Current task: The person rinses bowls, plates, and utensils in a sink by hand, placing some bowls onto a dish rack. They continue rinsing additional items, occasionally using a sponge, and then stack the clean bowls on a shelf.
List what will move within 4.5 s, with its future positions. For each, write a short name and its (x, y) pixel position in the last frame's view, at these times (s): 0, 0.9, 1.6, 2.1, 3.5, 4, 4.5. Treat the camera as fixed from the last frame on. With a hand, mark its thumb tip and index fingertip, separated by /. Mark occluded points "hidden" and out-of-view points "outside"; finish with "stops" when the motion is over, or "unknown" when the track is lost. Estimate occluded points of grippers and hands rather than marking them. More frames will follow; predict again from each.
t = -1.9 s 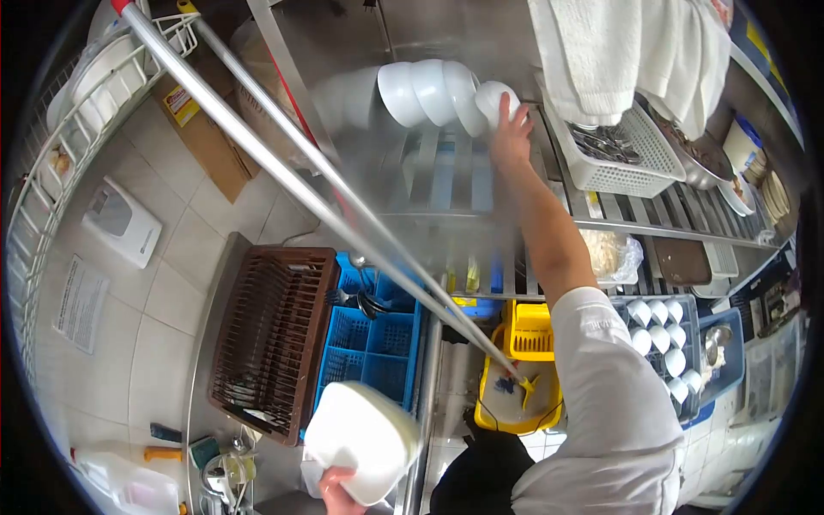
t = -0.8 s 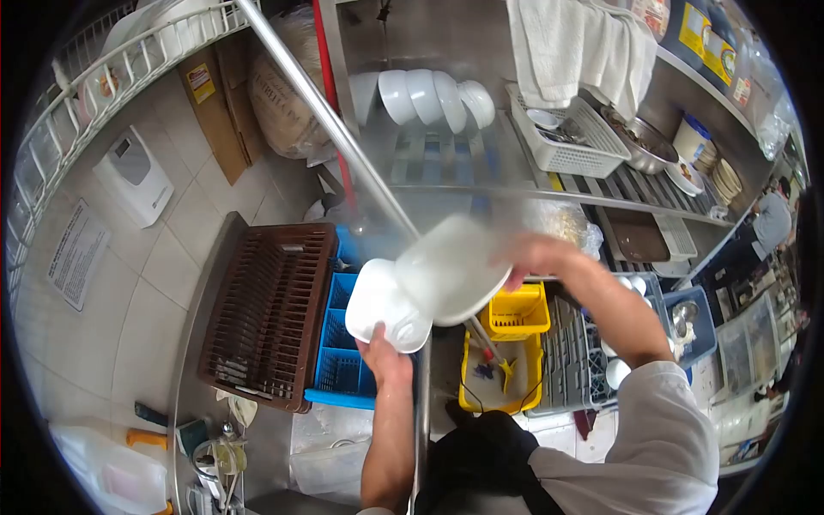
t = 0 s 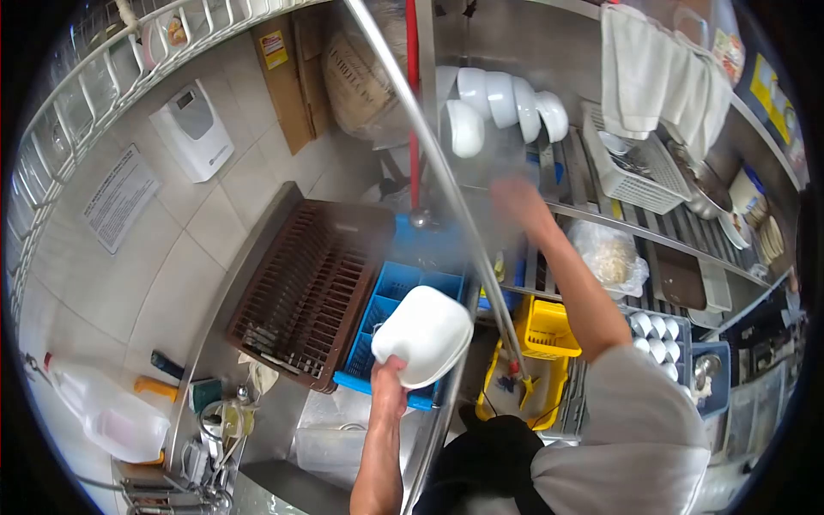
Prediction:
square white bowl: (422, 336) (476, 125) (474, 136) (509, 131) hidden hidden hidden
left hand: (404, 359)/(407, 344) outside outside (415, 469)/(408, 465) outside outside unknown
right hand: (485, 197)/(486, 199) (484, 139)/(484, 119) (491, 165)/(493, 157) (496, 162)/(517, 126) outside outside unknown

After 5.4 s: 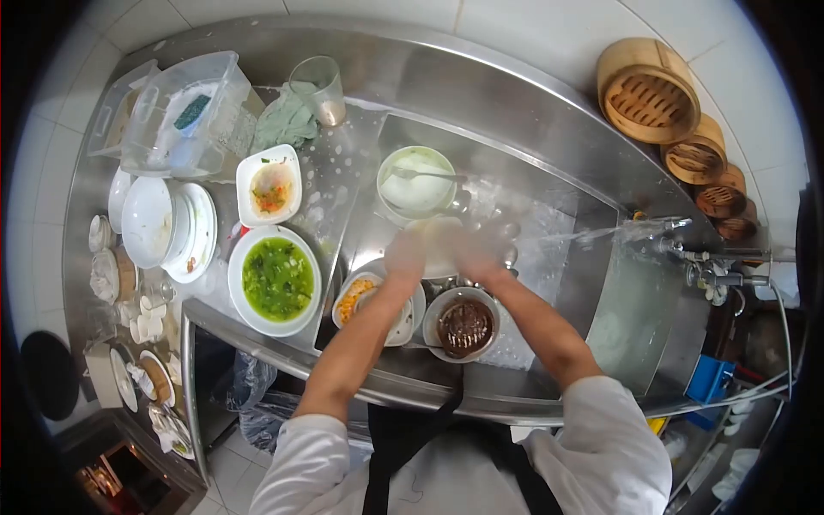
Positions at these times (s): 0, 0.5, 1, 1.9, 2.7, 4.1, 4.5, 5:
small white sauce dish: (435, 239) (416, 260) (459, 239) (568, 244) (178, 138) hidden hidden hidden
shallow square white dish: (416, 188) (416, 188) (416, 188) (416, 188) (416, 188) (429, 194) (424, 231) (472, 252)
left hand: (415, 249)/(410, 245) (413, 260)/(407, 247) (467, 237)/(460, 231) (574, 245)/(577, 241) (175, 117)/(163, 123) (412, 210)/(409, 203) (412, 246)/(408, 239) (459, 253)/(447, 248)
right hand: (457, 254)/(443, 241) (469, 246)/(468, 232) (497, 254)/(502, 243) (622, 284)/(619, 278) (641, 226)/(638, 216) (539, 283)/(539, 285) (526, 272)/(530, 263) (526, 259)/(522, 263)

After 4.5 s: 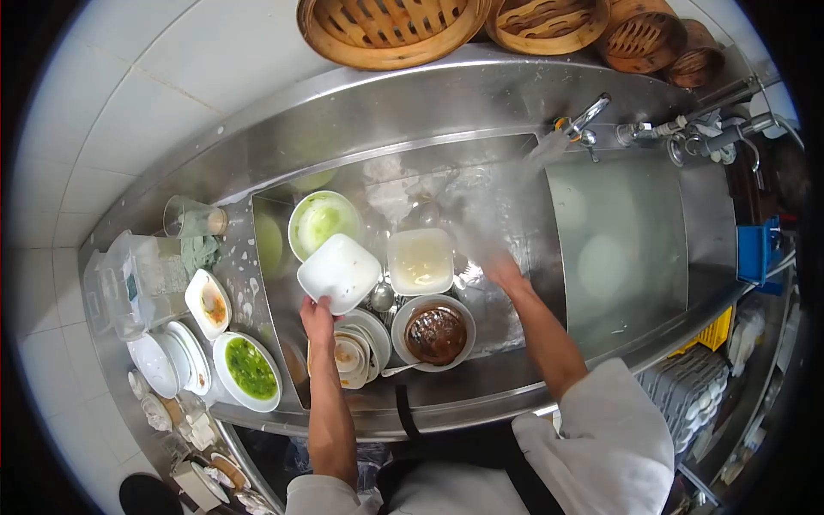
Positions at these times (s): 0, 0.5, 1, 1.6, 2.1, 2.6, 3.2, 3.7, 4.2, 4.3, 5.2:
shallow square white dish: (339, 273) (403, 263) (429, 241) (460, 229) (508, 308) (506, 326) stops
deep square white dish: (421, 261) (421, 261) (434, 248) (464, 239) (476, 208) (477, 258) hidden hidden hidden hidden hidden
round white bowl with green residue: (324, 225) (324, 225) (324, 225) (324, 225) (324, 225) (331, 225) (367, 218) (490, 218) (483, 215) (483, 214) (474, 225)
left hand: (326, 297)/(324, 290) (381, 276)/(370, 276) (414, 271)/(413, 262) (427, 241)/(425, 233) (448, 224)/(444, 220) (321, 255)/(311, 256) (336, 257)/(324, 236) (453, 217)/(460, 212) (441, 222)/(455, 218) (441, 219)/(450, 216) (450, 211)/(439, 200)
right hand: (475, 250)/(477, 237) (467, 237)/(466, 243) (484, 211)/(487, 220) (480, 234)/(484, 227) (518, 291)/(526, 274) (514, 266)/(503, 252) (516, 170)/(499, 163) (473, 227)/(458, 215) (462, 204)/(457, 196) (454, 212)/(449, 205) (468, 263)/(467, 263)

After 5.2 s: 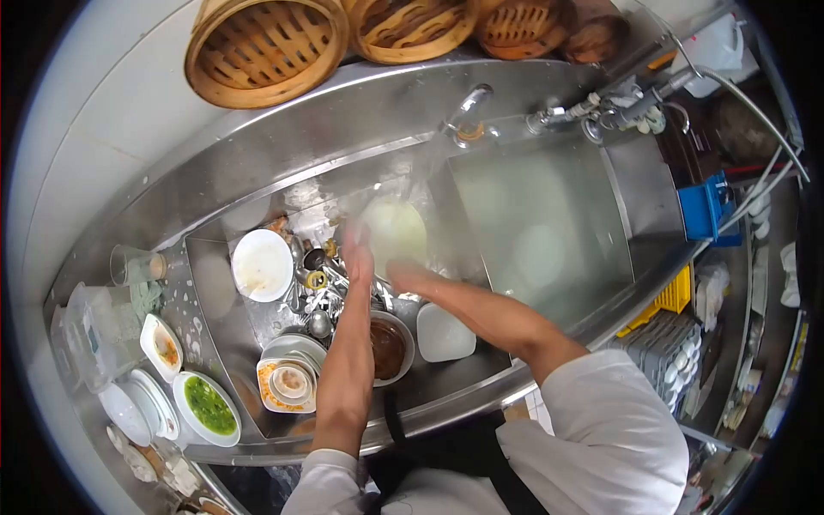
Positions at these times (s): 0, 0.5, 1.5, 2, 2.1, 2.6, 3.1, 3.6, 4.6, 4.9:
round white bowl with green residue: (393, 237) (401, 236) (400, 226) (327, 235) (301, 236) (302, 300) (248, 265) stops
small round white plate: (263, 265) (263, 265) (263, 265) (258, 270) (257, 271) (203, 270) (302, 275) (383, 247) (420, 318) (420, 318)
round brown strainer: (386, 349) (386, 349) (386, 349) (386, 349) (386, 349) (386, 349) (386, 349) (386, 349) (282, 309) (290, 302)
round white bowl: (390, 348) (390, 348) (390, 348) (390, 348) (390, 348) (390, 348) (390, 348) (390, 348) (373, 345) (356, 331)
left hand: (363, 227)/(353, 218) (372, 228)/(356, 221) (368, 236)/(360, 221) (272, 297)/(268, 298) (247, 289)/(235, 296) (205, 273)/(200, 267) (276, 281)/(263, 265) (264, 296)/(243, 294) (256, 311)/(248, 298) (266, 295)/(261, 283)
right hand: (392, 275)/(393, 275) (392, 259)/(389, 253) (418, 249)/(423, 229) (347, 263)/(354, 246) (321, 267)/(326, 257) (328, 323)/(331, 318) (332, 265)/(335, 261) (404, 233)/(403, 228) (368, 316)/(363, 308) (396, 321)/(385, 316)

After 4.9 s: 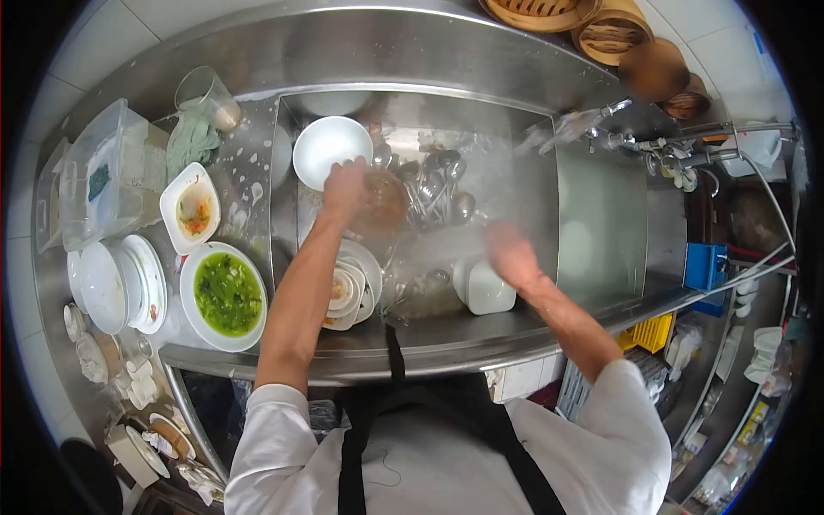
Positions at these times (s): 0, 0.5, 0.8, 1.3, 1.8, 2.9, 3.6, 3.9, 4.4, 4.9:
round white bowl with green residue: (332, 152) (332, 152) (333, 153) (347, 131) (337, 157) (339, 151) (339, 151) (339, 151) (339, 151) (320, 128)
round brown strainer: (376, 202) (439, 246) stops
round white bowl: (444, 247) (481, 184) (479, 168) (379, 173) (360, 172) stops
large white soup bowl: (224, 296) (224, 296) (224, 296) (224, 296) (224, 296) (398, 189) (467, 183) (464, 187) (504, 181) (390, 169)
left hand: (357, 184)/(359, 170) (408, 181)/(397, 188) (333, 176)/(325, 166) (316, 155)/(303, 138) (331, 181)/(319, 189) (396, 172)/(377, 148) (457, 169)/(454, 170) (446, 177)/(445, 178) (325, 183)/(323, 189) (293, 132)/(289, 129)
right hand: (494, 245)/(490, 237) (514, 205)/(512, 197) (516, 186)/(520, 174) (374, 190)/(379, 177) (572, 124)/(562, 113) (526, 162)/(517, 158) (477, 188)/(472, 178) (502, 182)/(507, 171) (528, 210)/(532, 194) (416, 180)/(431, 168)

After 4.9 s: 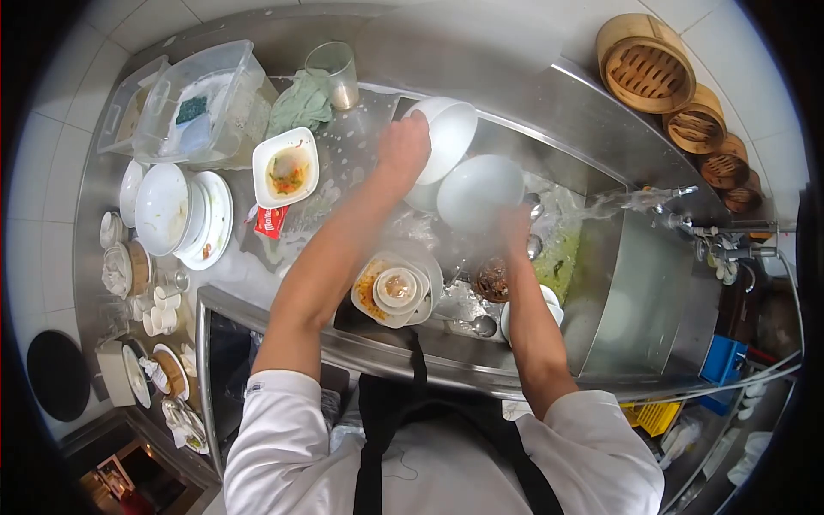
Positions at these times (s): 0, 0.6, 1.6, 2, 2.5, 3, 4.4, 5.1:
round white bowl with green residue: (438, 138) (435, 166) stops
large white soup bowl: (480, 194) (429, 194) stops
small white cup: (397, 286) (397, 286) (560, 213) (551, 223) (569, 216) (535, 202) (216, 96) hidden
small round white side bowl: (399, 292) (399, 292) (560, 220) (554, 230) (571, 226) (549, 218) (504, 174) (504, 174)
left hand: (416, 133)/(412, 129) (414, 202)/(406, 202) (565, 219)/(565, 207) (567, 236)/(566, 215) (560, 225)/(566, 203) (546, 207)/(541, 203) (386, 269)/(383, 234) (374, 299)/(359, 257)
right hand: (505, 211)/(518, 205) (500, 250)/(494, 239) (563, 216)/(578, 205) (566, 222)/(572, 215) (601, 205)/(593, 201) (555, 231)/(553, 226) (393, 271)/(386, 252) (408, 281)/(399, 265)

